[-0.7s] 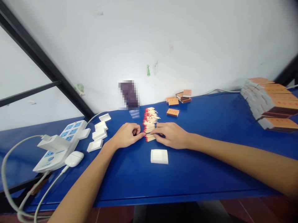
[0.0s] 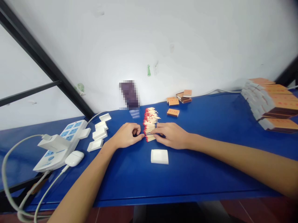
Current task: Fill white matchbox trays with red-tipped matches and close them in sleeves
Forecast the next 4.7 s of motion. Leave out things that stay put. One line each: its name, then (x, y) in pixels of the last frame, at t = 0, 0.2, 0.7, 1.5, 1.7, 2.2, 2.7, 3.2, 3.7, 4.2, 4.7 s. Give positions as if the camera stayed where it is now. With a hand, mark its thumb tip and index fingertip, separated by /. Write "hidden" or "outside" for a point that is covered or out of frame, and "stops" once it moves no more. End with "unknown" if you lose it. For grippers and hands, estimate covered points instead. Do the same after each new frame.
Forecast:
white matchbox tray: (160, 156) (160, 156) (160, 156) (160, 156) (160, 156) (160, 156) (160, 156) (160, 156) (160, 156) (160, 156) (154, 148)
small bunch of red-tipped matches: (151, 138) (151, 138) (151, 138) (151, 138) (151, 138) (151, 138) (151, 138) (152, 138) (151, 139) (156, 138) (160, 135)
left hand: (144, 135)/(137, 137) (144, 135)/(137, 137) (144, 136)/(137, 137) (144, 136)/(137, 137) (144, 136)/(137, 137) (144, 136)/(137, 137) (144, 136)/(137, 137) (142, 134)/(136, 136) (146, 138)/(148, 135) (155, 150)/(150, 143) (155, 155)/(148, 147)
right hand: (155, 136)/(152, 136) (156, 136)/(152, 137) (155, 137)/(152, 138) (154, 138)/(152, 141) (155, 138)/(152, 140) (155, 140)/(151, 141) (154, 143)/(150, 143) (154, 141)/(149, 138) (155, 140)/(152, 140) (160, 138)/(160, 140) (164, 135)/(163, 137)

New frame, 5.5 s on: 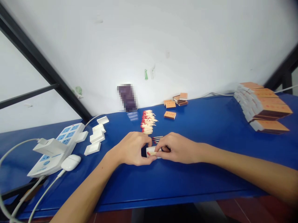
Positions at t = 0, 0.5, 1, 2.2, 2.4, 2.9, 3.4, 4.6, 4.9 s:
white matchbox tray: (153, 152) (154, 151) (153, 145) (153, 143) (152, 141) (154, 141) (155, 144) (154, 146) (153, 146)
small bunch of red-tipped matches: (153, 154) (153, 153) (152, 146) (152, 145) (151, 143) (154, 142) (155, 145) (154, 148) (153, 148)
left hand: (155, 158)/(147, 152) (154, 157)/(148, 150) (153, 150)/(148, 142) (153, 149)/(158, 146) (153, 148)/(158, 143) (155, 146)/(156, 140) (157, 147)/(153, 145) (150, 141)/(147, 138) (139, 134)/(139, 136)
right hand: (156, 155)/(164, 158) (162, 141)/(160, 140) (168, 143)/(170, 145) (166, 137)/(168, 138) (166, 137)/(167, 138) (162, 138)/(164, 139) (160, 144)/(161, 145) (161, 141)/(155, 140) (159, 147)/(154, 138)

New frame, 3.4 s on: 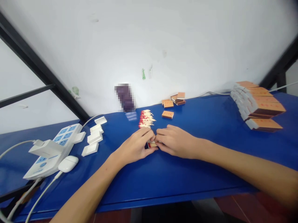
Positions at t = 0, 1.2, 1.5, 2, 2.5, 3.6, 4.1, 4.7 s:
white matchbox tray: (153, 144) (151, 146) (150, 146) (147, 150) stops
small bunch of red-tipped matches: (153, 145) (151, 148) (151, 148) (148, 153) stops
left hand: (155, 146)/(151, 145) (148, 141)/(144, 138) (137, 134)/(137, 136) (139, 137)/(140, 138) (140, 141)/(140, 142) (136, 138)/(139, 139) stops
right hand: (157, 143)/(159, 145) (159, 141)/(152, 140) (157, 147)/(152, 137) (155, 142)/(151, 138) (152, 136)/(150, 136) (152, 136)/(144, 137) (152, 136)/(145, 138) (152, 137)/(146, 140)

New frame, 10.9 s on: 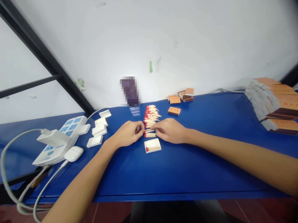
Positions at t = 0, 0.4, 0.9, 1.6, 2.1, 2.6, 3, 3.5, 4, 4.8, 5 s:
small bunch of red-tipped matches: (150, 134) (150, 134) (150, 134) (150, 132) (151, 131) (151, 130) (151, 130) (151, 143) stops
left hand: (142, 131)/(143, 134) (141, 130)/(143, 128) (144, 133)/(145, 130) (147, 134)/(146, 135) (149, 133)/(145, 133) (149, 133)/(145, 132) (149, 133)/(145, 133) (151, 146)/(146, 149) (145, 137)/(143, 141) (151, 142)/(146, 143) (152, 143)/(148, 142)
right hand: (157, 131)/(151, 131) (157, 131)/(150, 131) (156, 131)/(150, 131) (152, 134)/(153, 134) (154, 133)/(156, 134) (154, 133)/(156, 133) (154, 133)/(156, 132) (157, 145)/(162, 149) (157, 143)/(157, 144) (155, 140)/(155, 140) (156, 140)/(154, 140)

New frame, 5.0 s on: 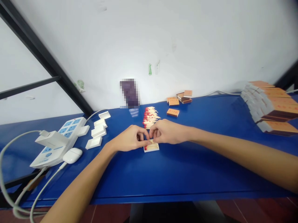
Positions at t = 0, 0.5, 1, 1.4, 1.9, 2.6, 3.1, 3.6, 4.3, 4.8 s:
few red-tipped matches: hidden hidden (149, 127) (149, 130) (149, 132) stops
left hand: (151, 144)/(148, 144) (149, 145)/(148, 144) (141, 128)/(144, 127) (140, 128)/(144, 127) (141, 130)/(144, 130) (141, 133)/(141, 135) stops
right hand: (155, 142)/(153, 141) (154, 142)/(152, 142) (154, 128)/(153, 128) (153, 130)/(151, 131) (154, 133)/(152, 134) (155, 135)/(154, 136) (155, 135)/(155, 135) (153, 133)/(152, 135) stops

